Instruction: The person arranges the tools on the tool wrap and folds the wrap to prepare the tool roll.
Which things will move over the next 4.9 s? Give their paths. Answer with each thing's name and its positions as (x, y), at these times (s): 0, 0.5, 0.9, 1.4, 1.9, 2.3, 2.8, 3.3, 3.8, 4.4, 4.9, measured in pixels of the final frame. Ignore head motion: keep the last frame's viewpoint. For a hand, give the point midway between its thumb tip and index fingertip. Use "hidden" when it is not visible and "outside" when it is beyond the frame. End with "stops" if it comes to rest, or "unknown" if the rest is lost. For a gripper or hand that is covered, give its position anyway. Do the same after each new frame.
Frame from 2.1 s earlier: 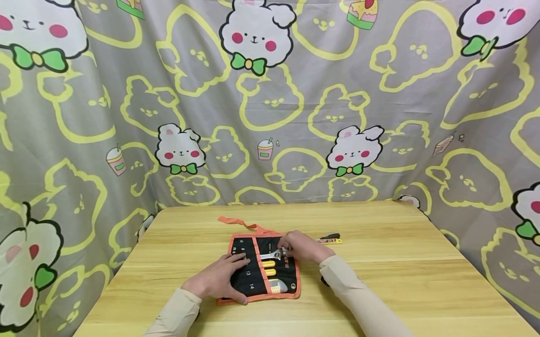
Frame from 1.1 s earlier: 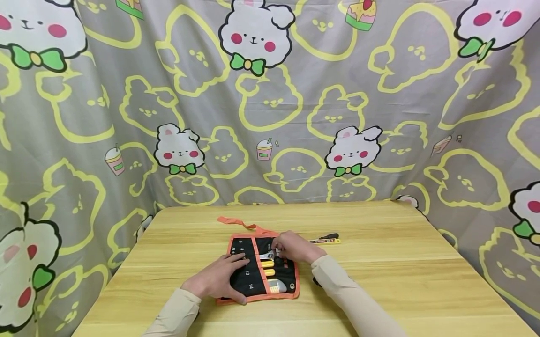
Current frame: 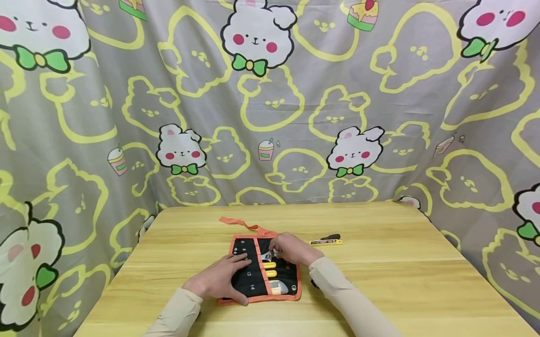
yellow utility knife: (326, 242) (326, 242) (326, 242) (326, 241) (325, 243) (324, 243) (325, 244) (324, 246) (321, 245) (305, 239) (288, 240)
right hand: (272, 255) (276, 252) (299, 244) (331, 242) (333, 248) (332, 250) (332, 250) (334, 252) (329, 247) (313, 241) (295, 242)

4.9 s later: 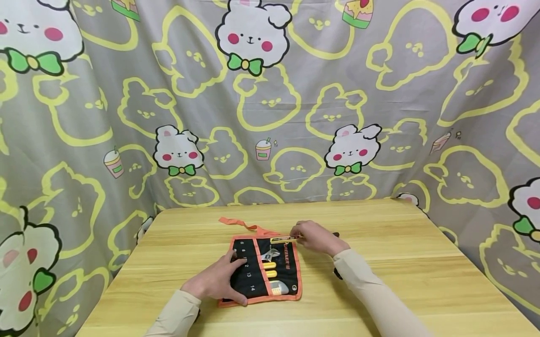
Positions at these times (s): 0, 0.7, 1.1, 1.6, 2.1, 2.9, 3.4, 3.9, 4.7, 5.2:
yellow utility knife: (286, 240) (276, 245) (274, 246) (272, 245) (272, 247) stops
right hand: (294, 241) (283, 247) (281, 247) (277, 244) (277, 247) (272, 250) (273, 250) (280, 246) (276, 248) (274, 248)

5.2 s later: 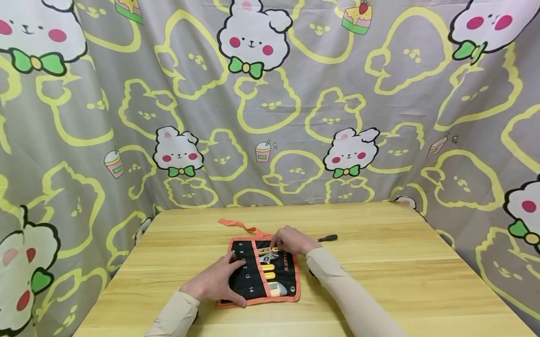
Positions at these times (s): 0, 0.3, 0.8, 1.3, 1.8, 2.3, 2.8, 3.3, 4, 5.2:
right hand: (273, 249) (272, 250) (269, 251) (267, 251) (264, 251) (263, 252) (260, 251) (264, 249) (279, 245) (325, 239)

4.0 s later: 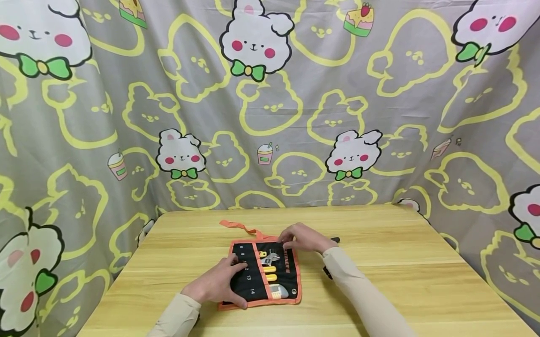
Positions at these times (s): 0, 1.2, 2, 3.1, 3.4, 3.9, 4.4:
black-handled screwdriver: (335, 240) (327, 241) (326, 242) (307, 234) (298, 233) (289, 236) (280, 239)
right hand: (281, 247) (327, 242) (330, 245) (310, 237) (302, 236) (291, 239) (283, 241)

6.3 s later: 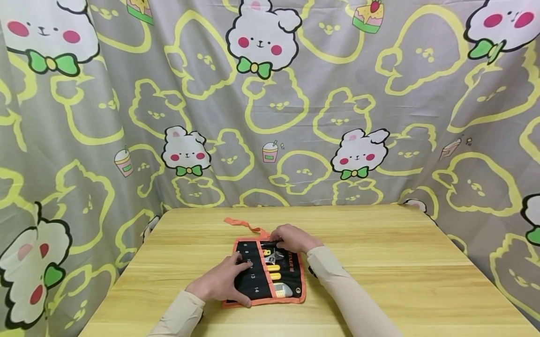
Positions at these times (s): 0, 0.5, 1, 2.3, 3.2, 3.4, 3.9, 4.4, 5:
black-handled screwdriver: (273, 242) (269, 242) (266, 244) (270, 244) (263, 245) (262, 246) (263, 245) (271, 255) (271, 255)
right hand: (273, 246) (270, 247) (267, 248) (273, 247) (267, 246) (265, 246) (266, 246) (286, 249) (297, 277)

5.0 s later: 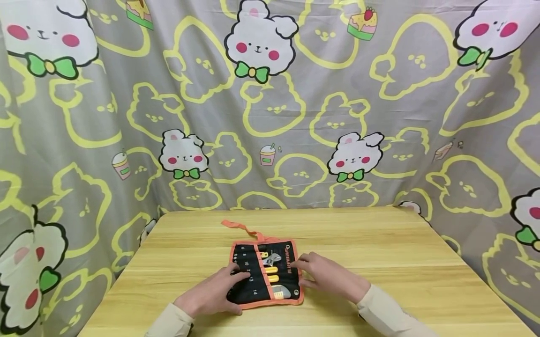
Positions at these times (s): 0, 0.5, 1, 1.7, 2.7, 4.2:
black tool wrap with orange trim: (267, 273) (277, 275) (285, 282) (283, 274) (284, 272) (283, 277)
left hand: (249, 296) (261, 301) (266, 311) (260, 300) (263, 282) (262, 296)
right hand: (294, 278) (301, 299) (309, 311) (308, 296) (307, 281) (301, 292)

